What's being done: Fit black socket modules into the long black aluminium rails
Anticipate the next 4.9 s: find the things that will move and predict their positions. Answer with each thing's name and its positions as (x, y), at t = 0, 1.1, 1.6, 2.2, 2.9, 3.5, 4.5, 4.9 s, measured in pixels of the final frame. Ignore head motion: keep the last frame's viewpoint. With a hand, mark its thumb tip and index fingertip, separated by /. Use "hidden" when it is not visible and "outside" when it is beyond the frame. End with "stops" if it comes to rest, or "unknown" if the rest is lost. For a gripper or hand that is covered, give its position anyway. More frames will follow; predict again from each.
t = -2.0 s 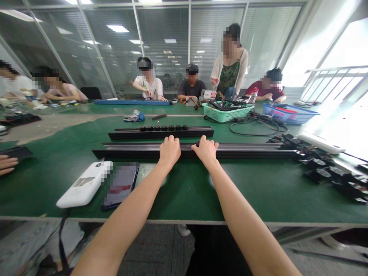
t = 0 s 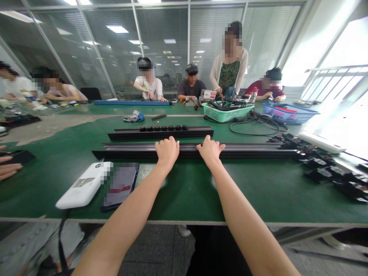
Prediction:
black socket module: (202, 145) (206, 144) (208, 143) (212, 143) (216, 144) (222, 143) stops
right hand: (202, 145)/(206, 143) (202, 145)/(204, 144) (205, 145)/(207, 145) (209, 145)/(211, 145) (213, 146)/(214, 145) (218, 146)/(222, 143) stops

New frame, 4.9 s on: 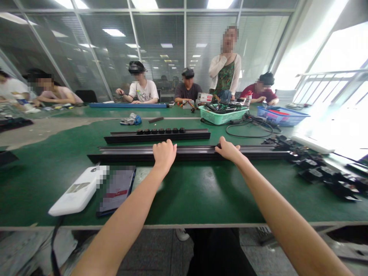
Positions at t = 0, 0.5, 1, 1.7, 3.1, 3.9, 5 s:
black socket module: (220, 146) (222, 147) (223, 147) (226, 146) (229, 147) (231, 146) (234, 146)
right hand: (217, 148)/(218, 145) (217, 147)/(221, 146) (218, 148)/(226, 148) (220, 146)/(228, 148) (224, 146)/(231, 149) (227, 146)/(233, 149) (230, 146)/(236, 148)

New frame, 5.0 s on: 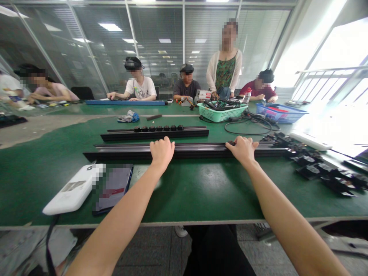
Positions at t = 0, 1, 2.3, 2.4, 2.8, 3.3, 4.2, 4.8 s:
black socket module: (232, 143) (239, 143) (242, 143) (243, 143) (244, 143) (244, 143) (247, 143) (249, 144)
right hand: (228, 143)/(234, 146) (233, 143)/(240, 145) (237, 143)/(243, 145) (238, 143)/(245, 145) (239, 143)/(247, 144) (239, 143)/(246, 145) (241, 144)/(248, 146) (243, 143)/(250, 145)

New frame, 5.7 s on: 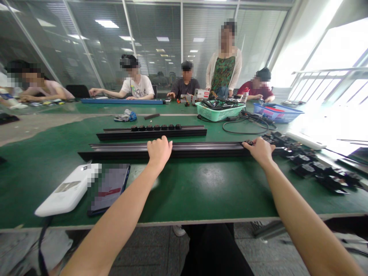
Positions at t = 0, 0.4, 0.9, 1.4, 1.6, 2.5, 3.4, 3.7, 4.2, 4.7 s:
black socket module: (250, 143) (252, 143) (252, 142) (254, 142) (254, 142) (257, 142) (260, 143) stops
right hand: (244, 143)/(251, 145) (245, 143)/(252, 145) (246, 143)/(253, 145) (247, 143)/(254, 145) (248, 143)/(255, 144) (251, 143)/(259, 143) (254, 143)/(263, 142) stops

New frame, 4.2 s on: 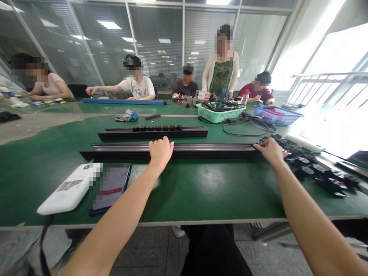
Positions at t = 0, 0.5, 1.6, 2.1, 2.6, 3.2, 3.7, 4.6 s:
black socket module: (262, 144) (263, 144) (266, 145) (267, 145) (267, 145) (268, 144) (269, 145) (273, 146)
right hand: (255, 145)/(263, 145) (257, 144)/(263, 145) (259, 144)/(268, 144) (262, 145)/(266, 141) (262, 143)/(264, 142) (264, 145)/(265, 143) (266, 144)/(267, 143) (266, 145)/(277, 145)

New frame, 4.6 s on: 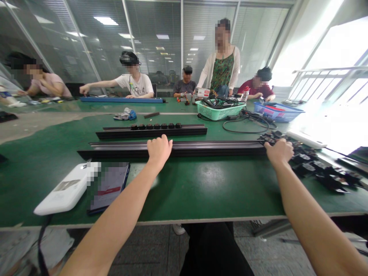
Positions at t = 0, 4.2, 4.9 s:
right hand: (265, 142)/(277, 142) (296, 140)/(297, 135) (174, 153)/(176, 146)

